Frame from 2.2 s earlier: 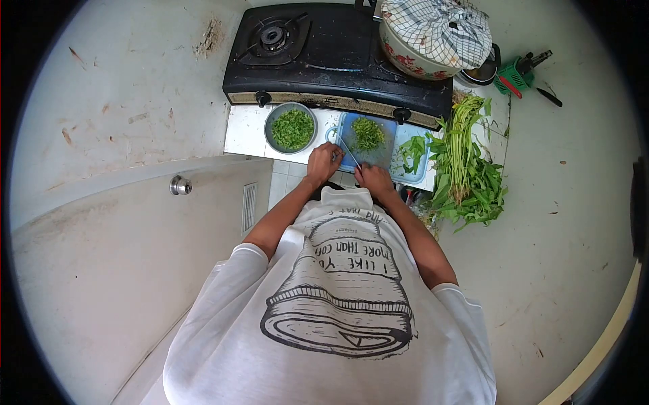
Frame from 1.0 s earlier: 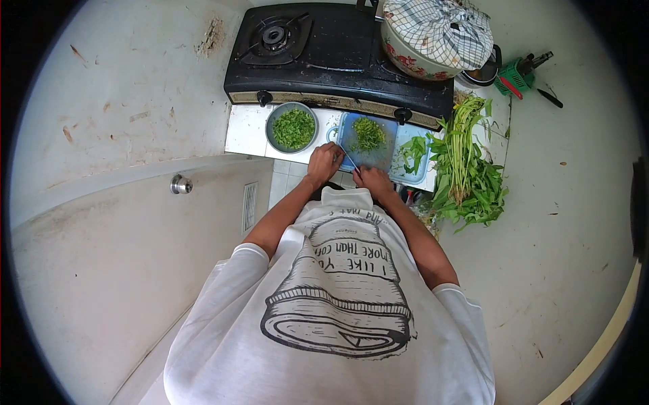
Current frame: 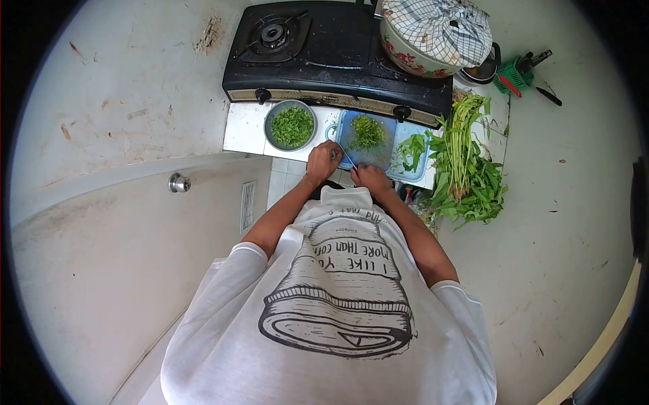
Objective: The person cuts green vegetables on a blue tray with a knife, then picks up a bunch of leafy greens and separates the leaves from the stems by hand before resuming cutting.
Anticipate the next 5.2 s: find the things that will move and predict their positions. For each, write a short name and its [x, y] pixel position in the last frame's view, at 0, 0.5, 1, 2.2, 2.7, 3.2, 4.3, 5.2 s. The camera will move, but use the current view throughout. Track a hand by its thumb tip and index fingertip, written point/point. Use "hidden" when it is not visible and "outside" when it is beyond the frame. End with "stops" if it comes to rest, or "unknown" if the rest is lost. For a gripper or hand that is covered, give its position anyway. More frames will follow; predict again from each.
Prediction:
red-handled kitchen knife: [351, 161] [353, 160] [351, 160] [355, 159] [355, 157] [354, 156] [361, 146] [366, 148]
left hand: [340, 154]/[339, 153] [341, 153]/[333, 149] [341, 153]/[331, 150] [346, 150]/[330, 142] [345, 150]/[330, 142] [345, 150]/[329, 142] [338, 144]/[330, 137] [345, 144]/[354, 122]
right hand: [352, 170]/[362, 172] [354, 170]/[364, 171] [352, 169]/[362, 169] [358, 169]/[367, 170] [356, 166]/[365, 167] [354, 164]/[363, 166] [362, 158]/[371, 161] [369, 162]/[378, 164]

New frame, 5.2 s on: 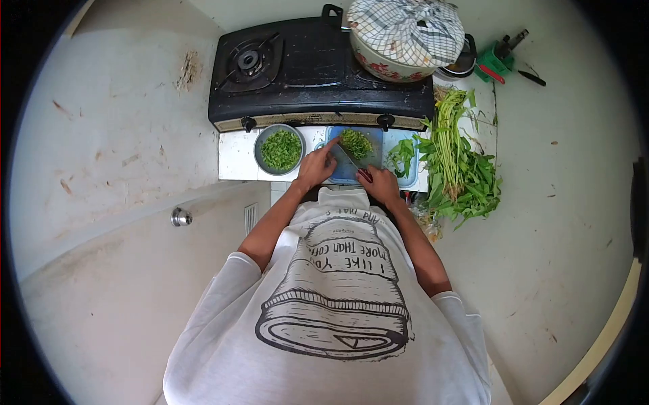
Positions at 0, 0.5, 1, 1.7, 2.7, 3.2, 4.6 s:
red-handled kitchen knife: [355, 162] [396, 185] [407, 205] [413, 194] [417, 197] [419, 188] [438, 150]
left hand: [334, 161]/[339, 138] [365, 155]/[372, 146] [397, 155]/[405, 143] [385, 161]/[388, 158] [398, 151]/[400, 145] [392, 150]/[399, 146] [397, 147]/[401, 147]
right hand: [359, 176]/[369, 176] [390, 189]/[392, 197] [401, 209]/[397, 215] [406, 199]/[401, 206] [410, 203]/[405, 210] [412, 193]/[407, 198] [410, 163]/[420, 161]

